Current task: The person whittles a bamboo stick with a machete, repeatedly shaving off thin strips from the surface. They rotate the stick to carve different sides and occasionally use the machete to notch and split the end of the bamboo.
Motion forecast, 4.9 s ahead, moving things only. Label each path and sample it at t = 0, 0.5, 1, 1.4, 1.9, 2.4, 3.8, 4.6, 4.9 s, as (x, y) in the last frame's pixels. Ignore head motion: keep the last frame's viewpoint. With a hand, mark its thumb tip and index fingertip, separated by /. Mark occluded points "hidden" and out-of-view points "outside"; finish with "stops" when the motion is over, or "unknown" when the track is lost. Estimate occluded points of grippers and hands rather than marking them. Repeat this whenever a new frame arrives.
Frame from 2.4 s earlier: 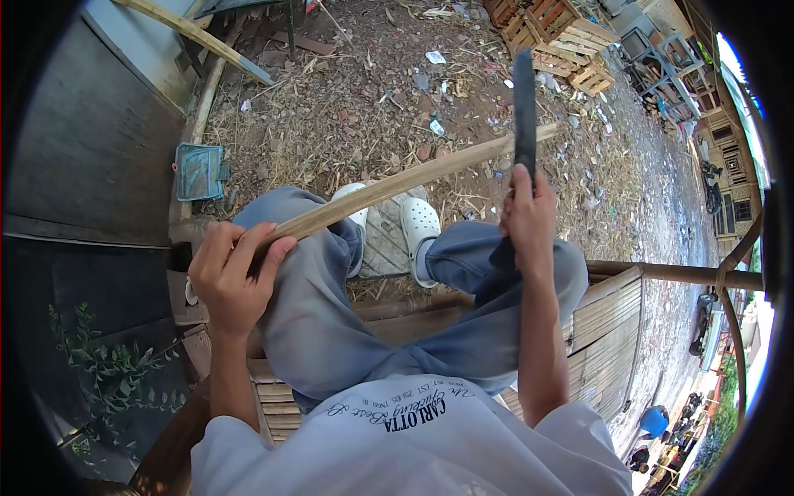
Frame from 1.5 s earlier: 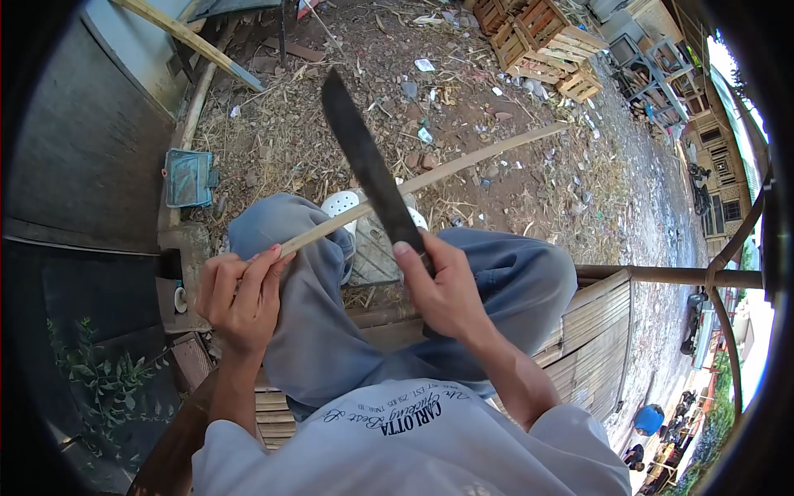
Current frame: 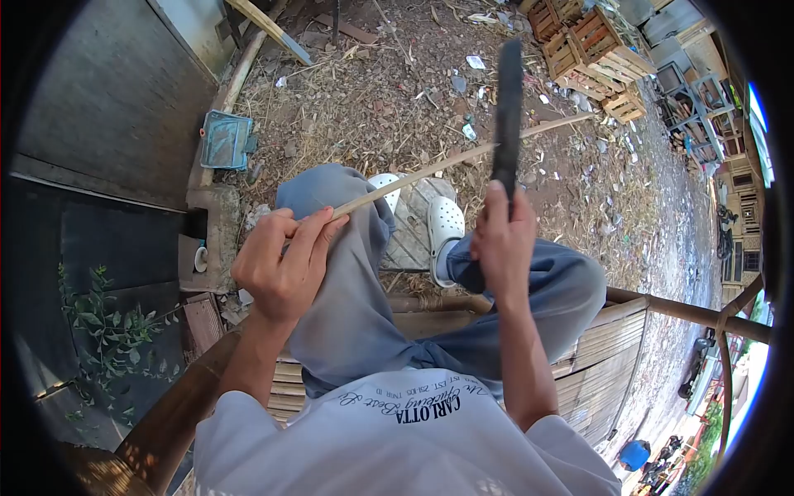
bamboo stick: (434, 167) (474, 162) (464, 162) (508, 115) (537, 176) hidden (505, 143) (510, 91) (512, 117)
machete with black handle: (506, 151) (448, 147) (479, 152) (615, 129) (569, 192) hidden (469, 143) (544, 118) (551, 121)
left hand: (335, 218)/(324, 206) (338, 220)/(327, 208) (325, 208)/(315, 193) (453, 139)/(429, 129) (494, 200)/(491, 227) unknown
right hand: (492, 182)/(481, 195) (453, 200)/(450, 199) (486, 188)/(473, 194) (639, 111)/(615, 102) (620, 129)/(606, 140) unknown

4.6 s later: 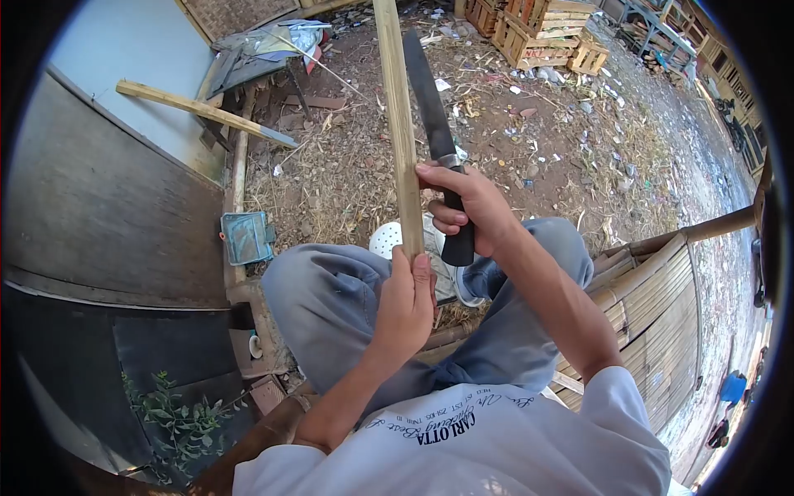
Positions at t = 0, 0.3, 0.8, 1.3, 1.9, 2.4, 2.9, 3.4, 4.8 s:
bamboo stick: (402, 130) (417, 149) (449, 147) (443, 153) (445, 159) (413, 139) (417, 114) (431, 127) hidden
machete with black handle: (439, 136) (455, 132) (487, 125) (481, 123) (481, 124) (452, 128) (471, 113) (476, 113) hidden
left hand: (424, 252)/(426, 265) (307, 301)/(278, 228) unknown
right hand: (423, 160)/(418, 173) (426, 160)/(426, 160) (454, 149)/(456, 150) (449, 148)/(449, 148) (449, 149)/(450, 149) (425, 163)/(427, 164) (439, 155)/(439, 153) (441, 154)/(442, 150) unknown

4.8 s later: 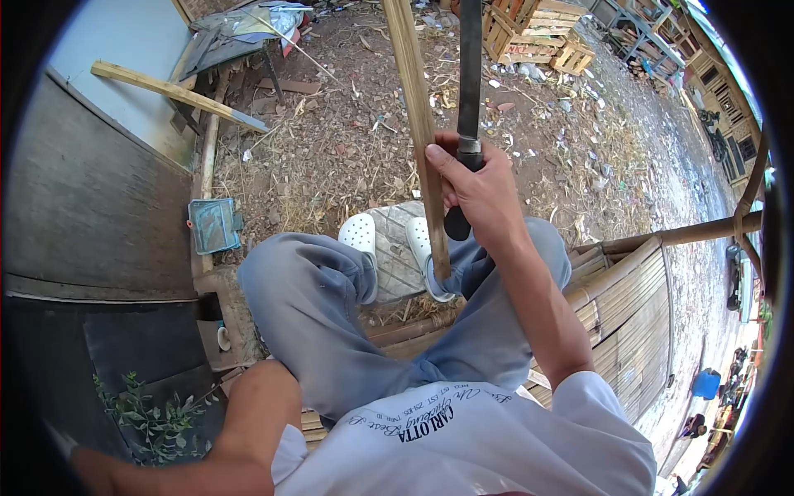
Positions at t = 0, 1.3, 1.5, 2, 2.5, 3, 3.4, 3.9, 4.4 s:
bamboo stick: hidden (295, 223) (304, 237) (313, 237) (306, 232) (306, 234) (332, 234) (384, 206) (366, 206)
machete with black handle: hidden (336, 130) (361, 122) (365, 120) (364, 146) (423, 112) (457, 95) (511, 98) (481, 84)

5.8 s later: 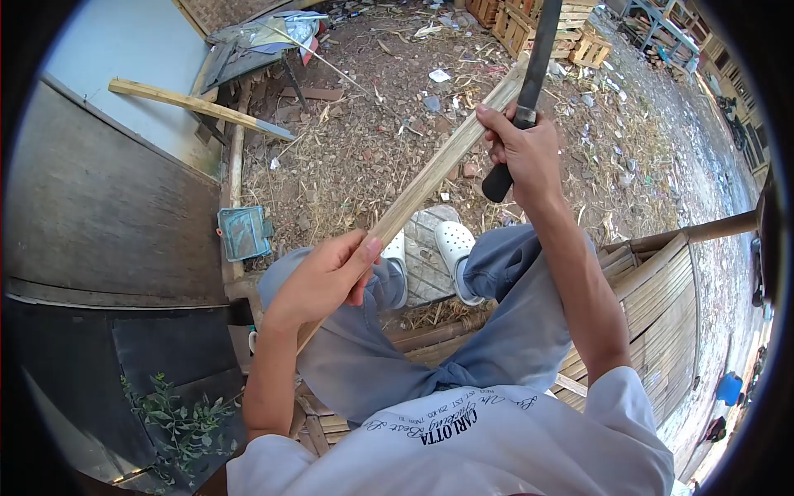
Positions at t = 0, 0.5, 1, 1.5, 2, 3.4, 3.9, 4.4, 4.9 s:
bamboo stick: (403, 208) (426, 205) (448, 201) (385, 190) (370, 177) (385, 202) (414, 191) (419, 192) (393, 186)
machete with black handle: (532, 87) (540, 83) (547, 80) (365, 196) (366, 199) (483, 103) (492, 109) (494, 114) (357, 257)

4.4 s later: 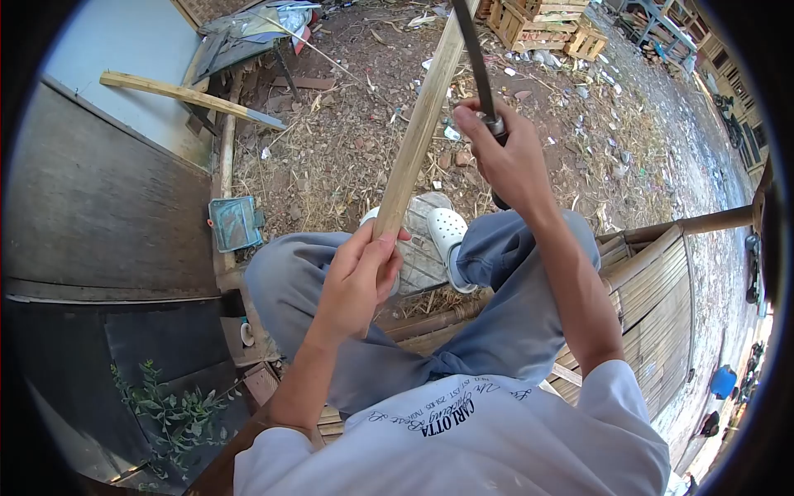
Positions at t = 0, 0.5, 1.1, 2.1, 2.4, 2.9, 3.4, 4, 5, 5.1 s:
bamboo stick: (407, 167) (380, 161) (392, 150) (390, 156) (404, 141) (397, 117) (399, 132) (419, 125) (439, 201) (440, 195)
machete with black handle: (484, 89) (343, 235) (349, 211) (349, 211) (375, 164) (374, 135) (403, 79) (376, 178) (506, 32) (510, 37)
left hand: (387, 229)/(407, 233) (368, 236)/(383, 219) (373, 238)/(388, 246) (357, 239)/(369, 263) (373, 244)/(381, 264) (368, 240)/(365, 241) (358, 247)/(352, 227) (375, 244)/(364, 216) (366, 346)/(364, 327) (361, 345)/(364, 326)
right hand: (457, 111)/(464, 112) (397, 243)/(414, 217) (394, 224)/(440, 211) (396, 226)/(438, 210) (417, 188)/(455, 189) (407, 157)/(450, 165) (429, 109)/(462, 131) (417, 178)/(460, 173) (511, 72)/(535, 106) (521, 52)/(539, 88)

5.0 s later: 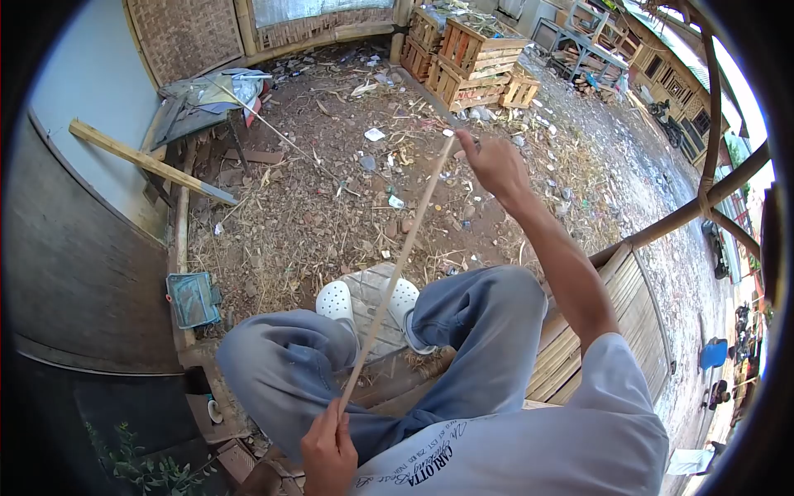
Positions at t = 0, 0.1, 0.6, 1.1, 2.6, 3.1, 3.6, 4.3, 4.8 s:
bamboo stick: (393, 280) (394, 275) (354, 231) (378, 246) (351, 246) (328, 245) (338, 268) (343, 254) (335, 250)
machete with black handle: (444, 112) (448, 117) (410, 158) (430, 163) (349, 177) (302, 347) (311, 332) (307, 369) (304, 360)
left hand: (345, 415)/(339, 399) (340, 415)/(340, 398) (336, 318)/(342, 295) (360, 326)/(371, 311) (333, 330)/(354, 345) (315, 313)/(338, 329) (324, 327)/(347, 340) (321, 321)/(345, 344) (314, 330)/(337, 351)
right hand: (449, 152)/(473, 177) (457, 133)/(476, 161) (388, 167)/(388, 186) (409, 168)/(397, 183) (378, 225)/(388, 222) (358, 329)/(362, 310) (370, 335)/(377, 322) (370, 349)/(374, 338) (361, 341)/(369, 329)

